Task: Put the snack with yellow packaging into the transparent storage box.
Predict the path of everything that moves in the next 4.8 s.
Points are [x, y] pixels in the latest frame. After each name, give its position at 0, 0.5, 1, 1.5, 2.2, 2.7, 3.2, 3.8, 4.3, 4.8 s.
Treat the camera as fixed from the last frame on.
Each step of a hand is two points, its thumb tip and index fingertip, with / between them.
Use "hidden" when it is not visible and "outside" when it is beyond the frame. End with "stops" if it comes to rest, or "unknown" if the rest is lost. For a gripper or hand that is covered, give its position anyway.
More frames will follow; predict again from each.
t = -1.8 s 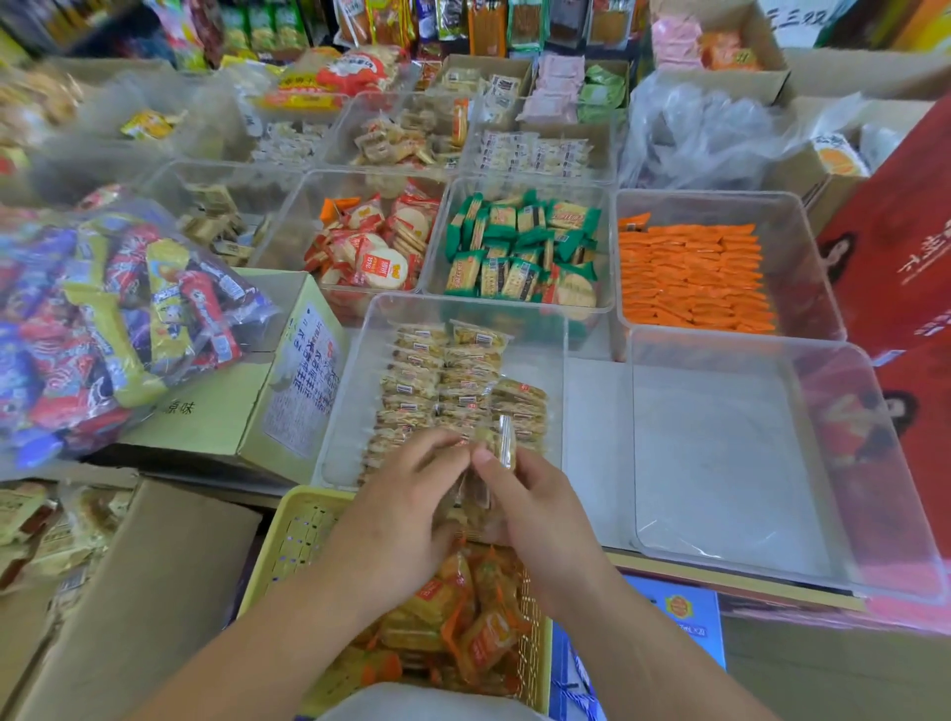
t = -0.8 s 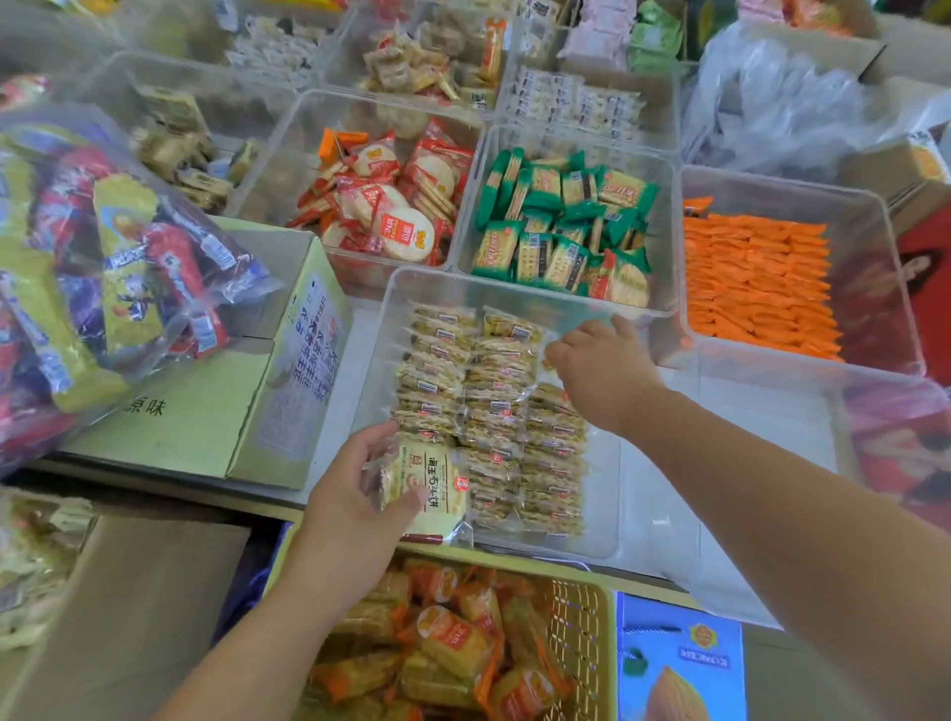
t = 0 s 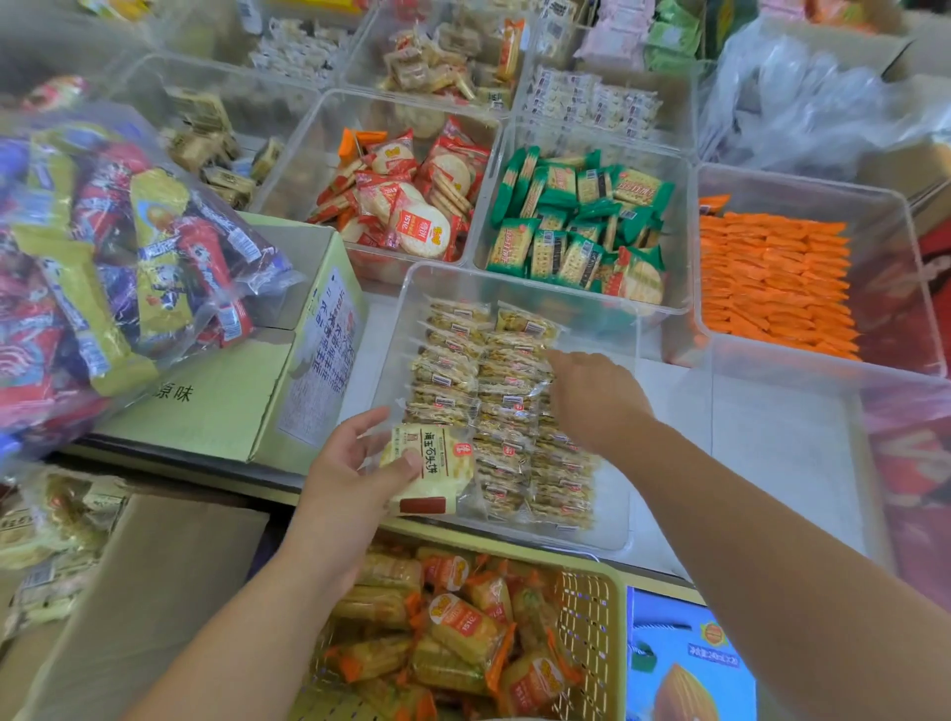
yellow wrapped cracker pack: [428, 468] [524, 477] [577, 352] [562, 363] [584, 376] hidden hidden hidden hidden hidden
left hand: [420, 452]/[396, 405] [431, 407]/[458, 421] [445, 454]/[366, 386] [445, 453]/[368, 383] [429, 494]/[382, 418] outside outside outside outside outside/[69, 698]
right hand: [561, 389]/[552, 365] [552, 491]/[527, 441] [609, 350]/[586, 346] [591, 374]/[585, 373] [499, 483]/[500, 438] outside/[130, 657] outside/[15, 643] outside/[49, 646] outside outside

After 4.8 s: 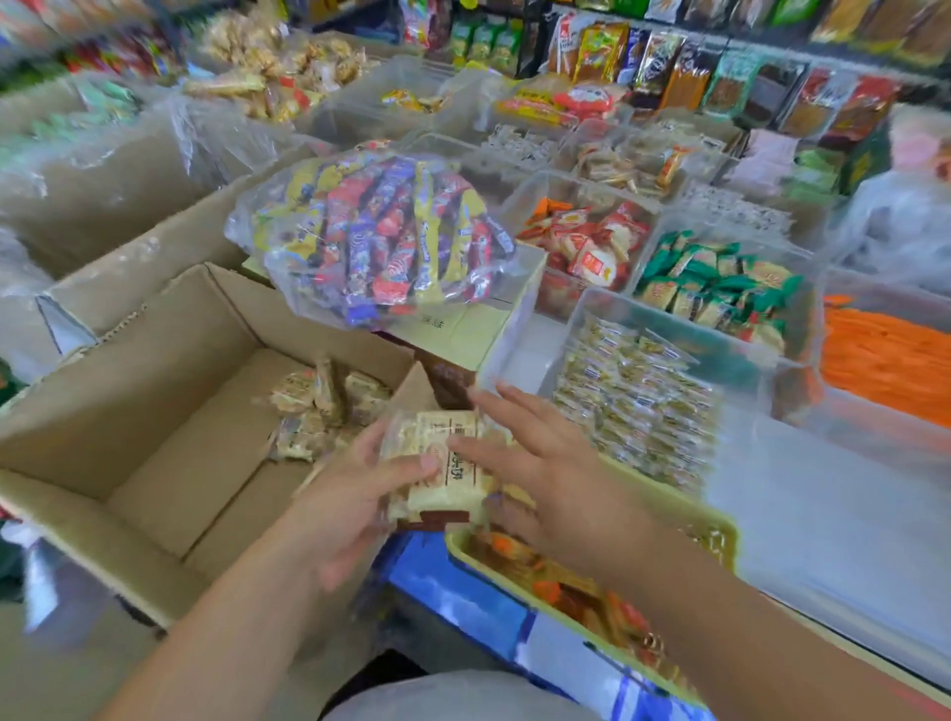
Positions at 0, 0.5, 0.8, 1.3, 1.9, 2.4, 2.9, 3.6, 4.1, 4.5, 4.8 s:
yellow wrapped cracker pack: [443, 464] [679, 413] [727, 354] [696, 365] [689, 376] hidden hidden [706, 372] [706, 372] [706, 372] hidden
yellow wrapped cracker pack: [413, 473] [553, 438] [569, 374] [568, 385] [569, 386] [568, 386] [565, 381] [588, 402] [549, 411] hidden hidden
left hand: [441, 458]/[437, 421] [542, 417]/[537, 405] [563, 362]/[553, 342] [564, 383]/[565, 359] [563, 386]/[567, 356] [563, 385]/[566, 357] [557, 375]/[557, 352] [550, 365]/[541, 402] [535, 395]/[539, 403] [509, 445]/[499, 412] [365, 509]/[359, 480]
right hand: [492, 499]/[457, 434] [707, 441]/[699, 401] [748, 366]/[742, 348] [726, 373]/[712, 375] [695, 382]/[691, 370] [660, 379]/[702, 363] [652, 387]/[687, 350] [601, 415]/[597, 406] [556, 420]/[556, 423] [542, 437]/[551, 395] [412, 490]/[412, 443]

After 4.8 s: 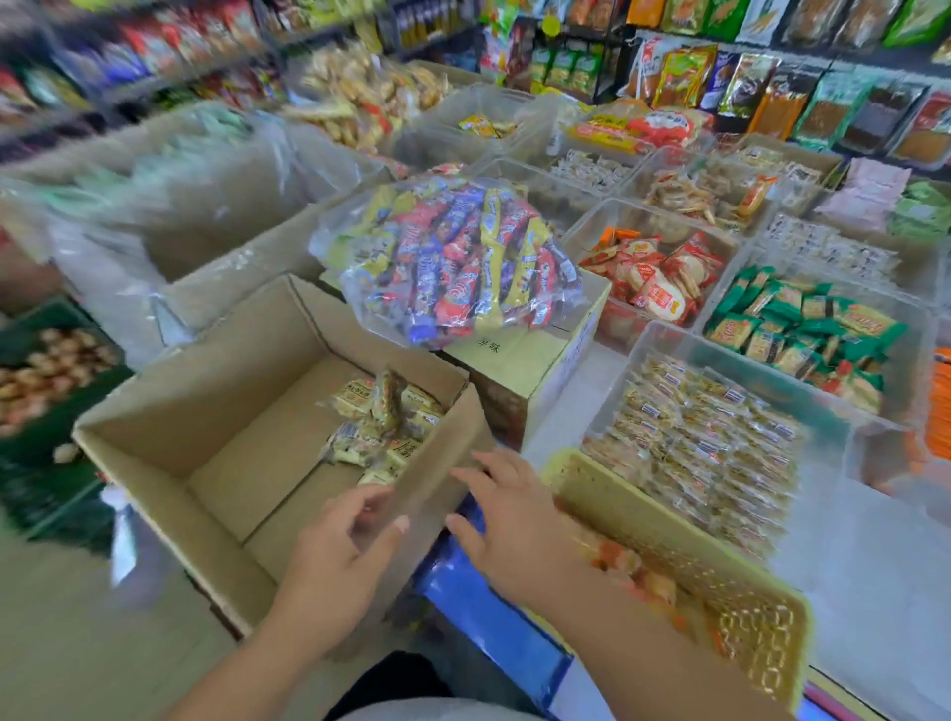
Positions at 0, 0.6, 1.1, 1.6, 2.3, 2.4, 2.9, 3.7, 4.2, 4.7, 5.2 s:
yellow wrapped cracker pack: [405, 449] [405, 449] [401, 458] [382, 444] [398, 389] [433, 401] [588, 453] [645, 466] [635, 427] [604, 440] [644, 442]
yellow wrapped cracker pack: [379, 479] [379, 479] [371, 502] [346, 489] [367, 485] [407, 501] [550, 572] [558, 509] [524, 472] [525, 454] [547, 490]
yellow wrapped cracker pack: hidden hidden hidden hidden hidden hidden [544, 483] [567, 454] [507, 422] [497, 420] [528, 447]
left hand: [402, 524]/[398, 495] [390, 442]/[383, 460] [401, 454]/[378, 459] [379, 443]/[383, 443] [400, 407]/[398, 380] [438, 414]/[433, 392] [573, 530]/[575, 434] [579, 492]/[572, 400] [523, 438]/[522, 425] [510, 417]/[515, 416] [546, 446]/[557, 448]
right hand: [448, 512]/[453, 464] [367, 507]/[370, 503] [360, 502]/[364, 491] [361, 503]/[363, 489] [413, 411]/[458, 377] [448, 425]/[486, 392] [612, 435]/[578, 447] [659, 470]/[635, 452] [653, 438]/[641, 404] [602, 448]/[608, 425] [575, 529]/[550, 455]

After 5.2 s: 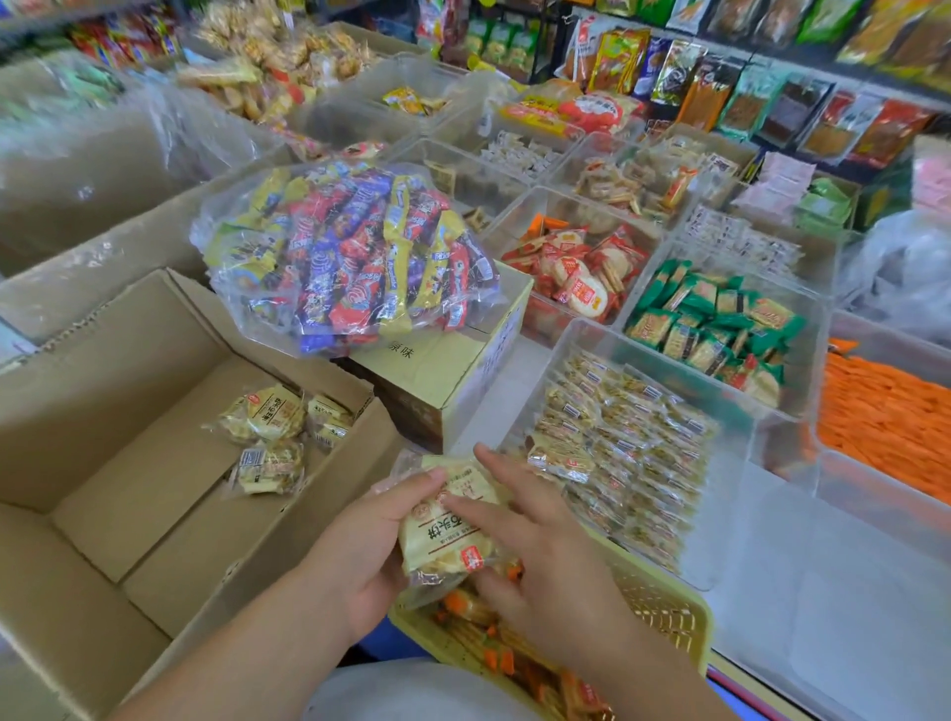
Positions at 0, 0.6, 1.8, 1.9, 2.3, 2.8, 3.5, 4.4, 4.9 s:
yellow wrapped cracker pack: [447, 528] [589, 425] [548, 429] hidden hidden hidden hidden hidden hidden
yellow wrapped cracker pack: [431, 476] [438, 489] [471, 445] [506, 469] [561, 478] [538, 514] [577, 427] [551, 413] [555, 414]
left hand: [449, 477]/[465, 474] [411, 454]/[439, 463] [469, 466]/[487, 424] [485, 498]/[523, 464] [549, 554]/[527, 426] [502, 500]/[526, 480] [550, 421]/[541, 399] [543, 479]/[512, 397] [549, 467]/[503, 402]
right hand: [479, 566]/[450, 490] [588, 436]/[597, 406] [568, 428]/[545, 419] [566, 439]/[536, 435] [573, 479]/[586, 454] [577, 503]/[565, 495] [553, 475]/[576, 412] [543, 423]/[544, 398] [544, 430]/[554, 393]

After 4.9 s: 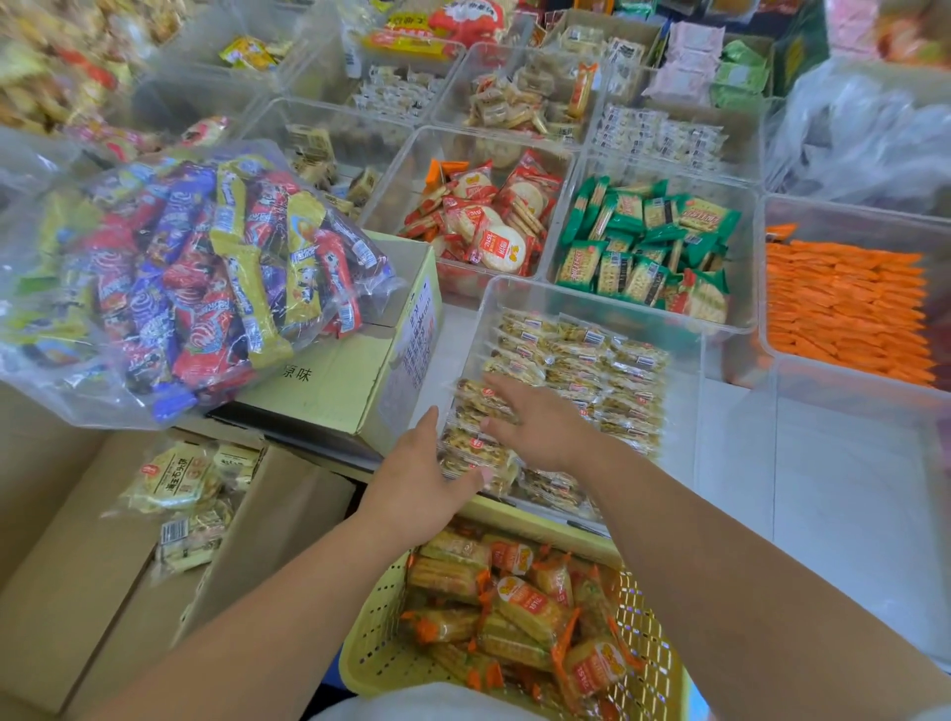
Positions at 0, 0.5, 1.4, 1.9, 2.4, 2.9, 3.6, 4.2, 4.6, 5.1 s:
yellow wrapped cracker pack: [169, 477] [169, 477] [175, 476] [133, 532] [171, 603] [150, 600] outside [447, 581] [495, 496] [522, 341]
yellow wrapped cracker pack: hidden hidden hidden [114, 503] [169, 551] [120, 552] outside [363, 609] [395, 503] [330, 432]
yellow wrapped cracker pack: [193, 537] [193, 537] [193, 537] [199, 552] hidden hidden hidden hidden hidden [402, 425]
left hand: [491, 464]/[429, 399] [269, 557]/[249, 515] [186, 467]/[165, 486] [144, 537]/[141, 508] [183, 597]/[191, 558] [155, 588]/[156, 562] outside/[131, 633] [374, 569]/[377, 548] [401, 497]/[404, 478] [327, 431]/[339, 410]
right hand: [479, 420]/[484, 372] [315, 515]/[319, 458] [181, 589]/[205, 536] [185, 589]/[203, 535] [187, 585]/[204, 537] [190, 586]/[207, 537] [173, 714]/[177, 651] [467, 569]/[455, 539] [478, 507]/[480, 530] [524, 353]/[539, 367]

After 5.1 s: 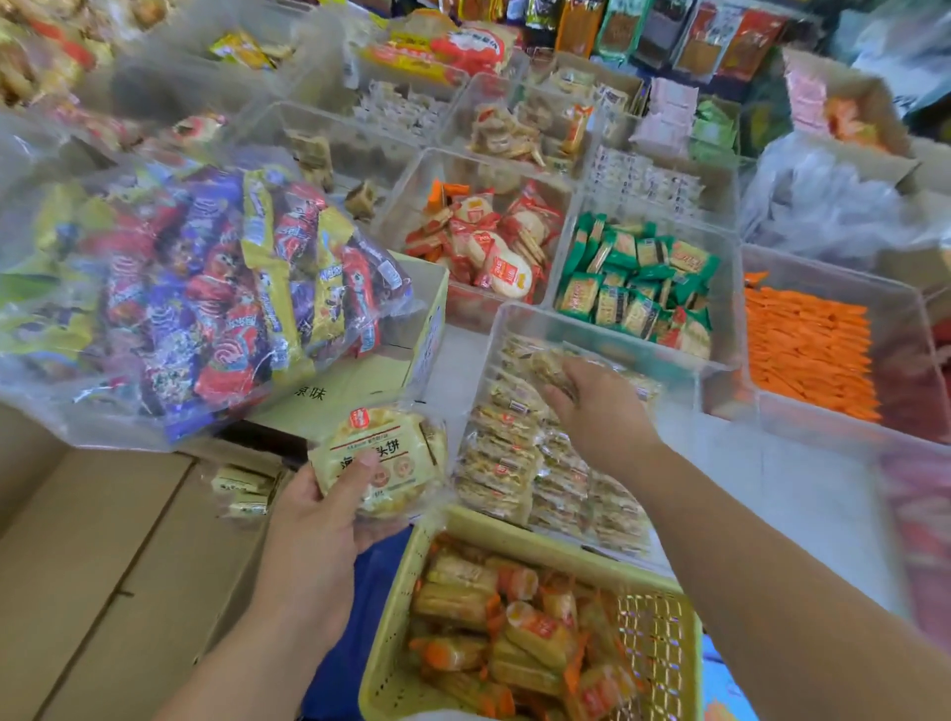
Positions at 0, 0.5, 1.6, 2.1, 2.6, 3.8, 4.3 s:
yellow wrapped cracker pack: [547, 372] [496, 412] [529, 412] [529, 412] hidden hidden hidden
yellow wrapped cracker pack: [377, 461] [370, 476] [549, 555] [602, 398] [508, 385] [552, 412] [552, 412]
yellow wrapped cracker pack: [428, 450] [420, 465] [530, 482] [434, 459] [410, 470] [548, 530] [549, 487]
left hand: [369, 458]/[372, 435] [366, 477]/[370, 458] [570, 626]/[539, 533] [399, 463]/[416, 463] [373, 478]/[390, 476] [541, 566]/[476, 465] [504, 501]/[486, 510]
right hand: [549, 383]/[564, 398] [504, 416]/[509, 413] [577, 493]/[516, 501] [606, 402]/[600, 409] [507, 391]/[508, 370] [576, 533]/[560, 497] [566, 523]/[603, 442]

